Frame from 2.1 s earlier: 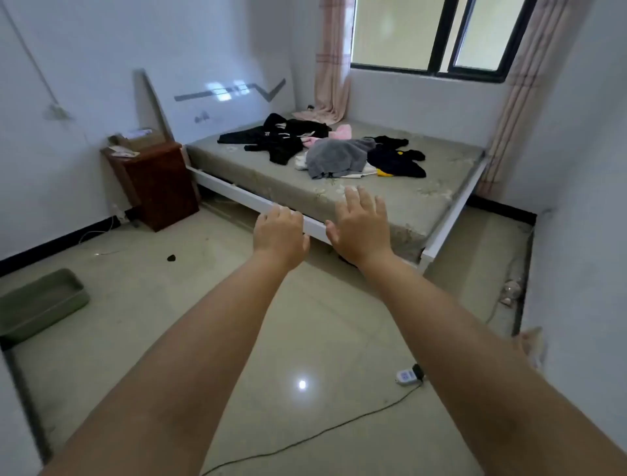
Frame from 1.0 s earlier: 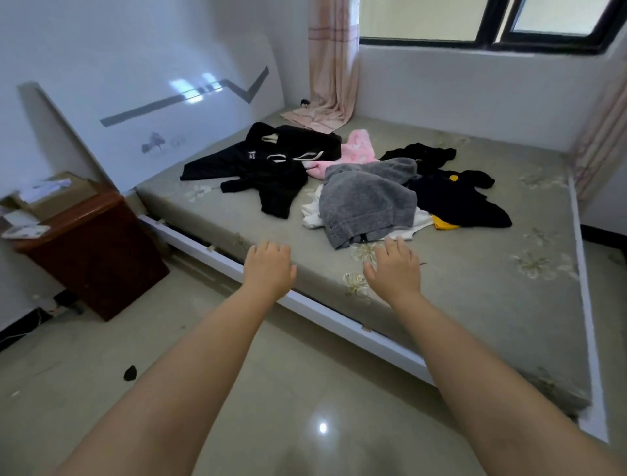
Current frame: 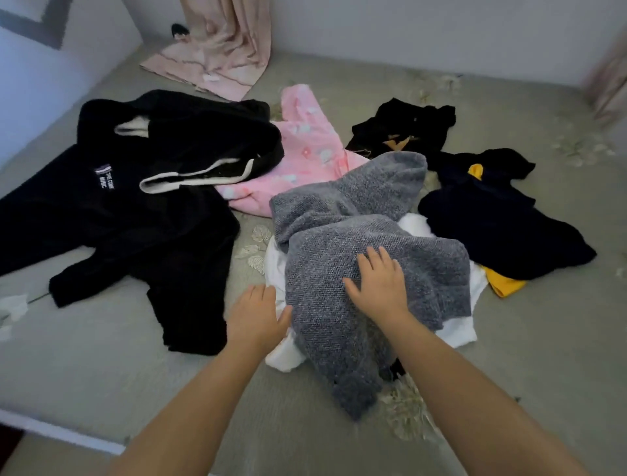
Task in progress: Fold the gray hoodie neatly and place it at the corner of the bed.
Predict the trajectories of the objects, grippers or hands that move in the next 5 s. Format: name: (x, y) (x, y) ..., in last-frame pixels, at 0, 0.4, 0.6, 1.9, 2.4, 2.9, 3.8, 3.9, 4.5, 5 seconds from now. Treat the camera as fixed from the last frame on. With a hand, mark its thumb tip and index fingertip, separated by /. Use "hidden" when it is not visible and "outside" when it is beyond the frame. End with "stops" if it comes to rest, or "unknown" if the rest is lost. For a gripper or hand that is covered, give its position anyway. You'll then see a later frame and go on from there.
gray knit zip hoodie: (358, 270) (356, 265) (349, 269) (506, 357) (495, 360) (555, 396) (591, 444) (601, 455) outside outside
left hand: (288, 299)/(273, 288) (301, 275)/(290, 268) (297, 272)/(294, 265) (491, 327)/(484, 302) (446, 326)/(435, 316) outside/(624, 383) outside outside outside outside
right hand: (343, 275)/(359, 250) (350, 271)/(356, 267) (341, 273)/(357, 241) outside (517, 374)/(518, 360) outside outside outside outside outside

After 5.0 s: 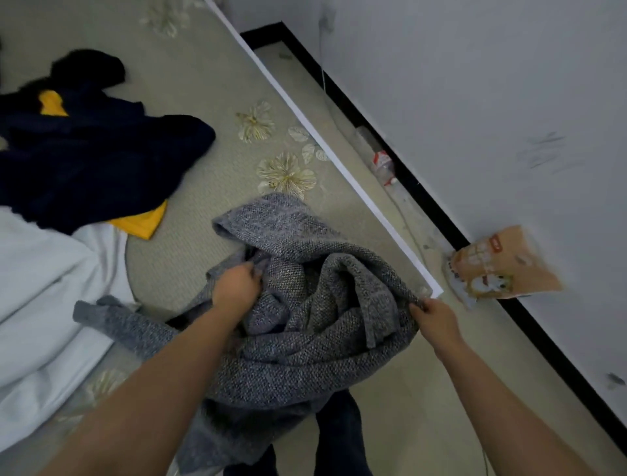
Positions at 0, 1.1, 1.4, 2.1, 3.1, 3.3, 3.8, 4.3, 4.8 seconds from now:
gray knit zip hoodie: (289, 319) hidden hidden hidden outside outside outside outside outside

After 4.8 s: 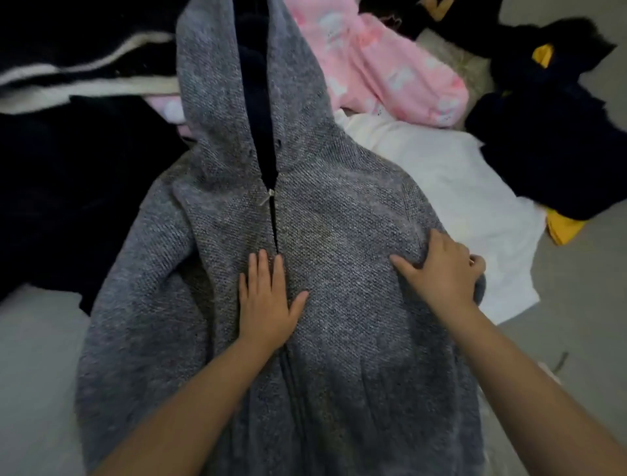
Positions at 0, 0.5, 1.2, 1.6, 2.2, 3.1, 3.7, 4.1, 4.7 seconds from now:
gray knit zip hoodie: (294, 294) (309, 294) (314, 318) (337, 307) (375, 303) (283, 338) (276, 311) (289, 310) (295, 313)
left hand: (303, 288)/(272, 250) (319, 296)/(289, 255) (334, 415)/(316, 361) (391, 332)/(378, 281) (454, 277)/(454, 228) (112, 352)/(103, 318) (163, 281)/(175, 247) (169, 271)/(175, 259) (207, 280)/(219, 262)
right hand: (393, 253)/(426, 242) (433, 229)/(440, 221) (487, 424)/(490, 429) (475, 364)/(476, 369) outside (235, 236)/(244, 251) (370, 247)/(359, 206) (383, 287)/(371, 234) (381, 277)/(377, 239)

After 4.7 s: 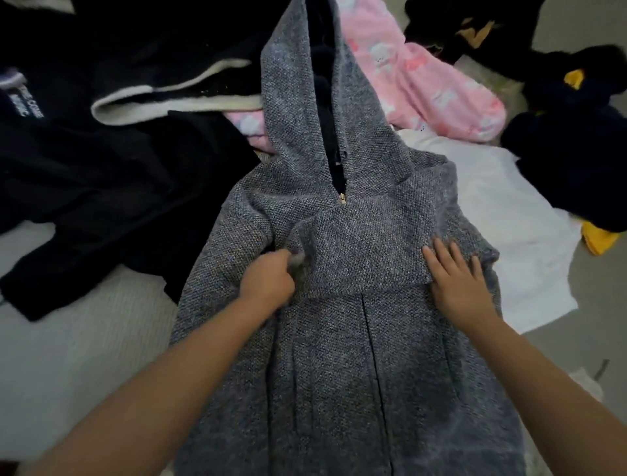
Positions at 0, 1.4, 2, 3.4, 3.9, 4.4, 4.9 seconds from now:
gray knit zip hoodie: (353, 304) (273, 306) (259, 303) (390, 295) (372, 284) (355, 268) (346, 269)
left hand: (279, 271)/(287, 256) (15, 376)/outside (12, 368)/outside (278, 271)/(296, 222) (268, 210)/(272, 203) (234, 183)/(236, 189) (236, 212)/(211, 202)
right hand: (430, 275)/(426, 241) (211, 356)/(184, 332) (200, 308)/(188, 268) (484, 211)/(469, 205) (457, 225)/(446, 209) (447, 203)/(444, 202) (348, 245)/(354, 212)

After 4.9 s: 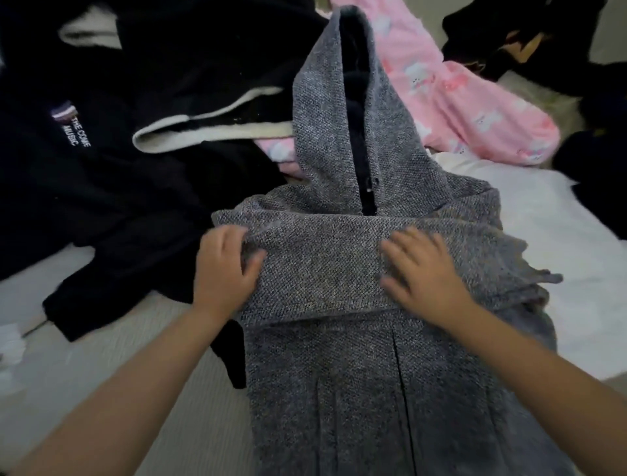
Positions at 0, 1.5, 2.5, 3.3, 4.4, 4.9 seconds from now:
gray knit zip hoodie: (377, 309) (316, 326) (366, 292) (353, 256) (398, 364) (412, 390)
left hand: (264, 246)/(239, 233) (234, 343)/(227, 340) (291, 235)/(266, 214) (297, 209)/(273, 190) (342, 329)/(344, 319) (356, 368)/(361, 307)
right hand: (379, 282)/(386, 246) (212, 211)/(220, 220) (428, 215)/(433, 217) (389, 116)/(390, 126) (423, 298)/(415, 280) (499, 380)/(478, 363)

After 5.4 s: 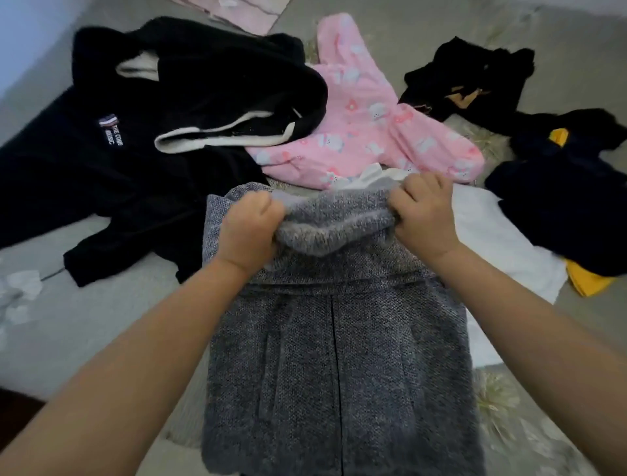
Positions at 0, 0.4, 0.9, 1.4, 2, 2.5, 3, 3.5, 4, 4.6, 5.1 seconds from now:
gray knit zip hoodie: (335, 319) (334, 328) (334, 325) (335, 343) (331, 366) (328, 378) (304, 473) (313, 367) (327, 276) (317, 274) (310, 275)
left hand: (265, 234)/(270, 228) (299, 333)/(307, 318) (320, 459)/(317, 409) outside/(320, 441) outside/(319, 457) outside outside (194, 421)/(213, 366) (242, 196)/(264, 172) (273, 200)/(264, 184) (213, 229)/(212, 230)
right hand: (404, 208)/(397, 204) (406, 338)/(397, 323) (413, 417)/(411, 390) outside/(393, 475) outside outside outside (444, 403)/(422, 356) (403, 187)/(392, 194) (358, 172)/(361, 166) (331, 243)/(343, 225)

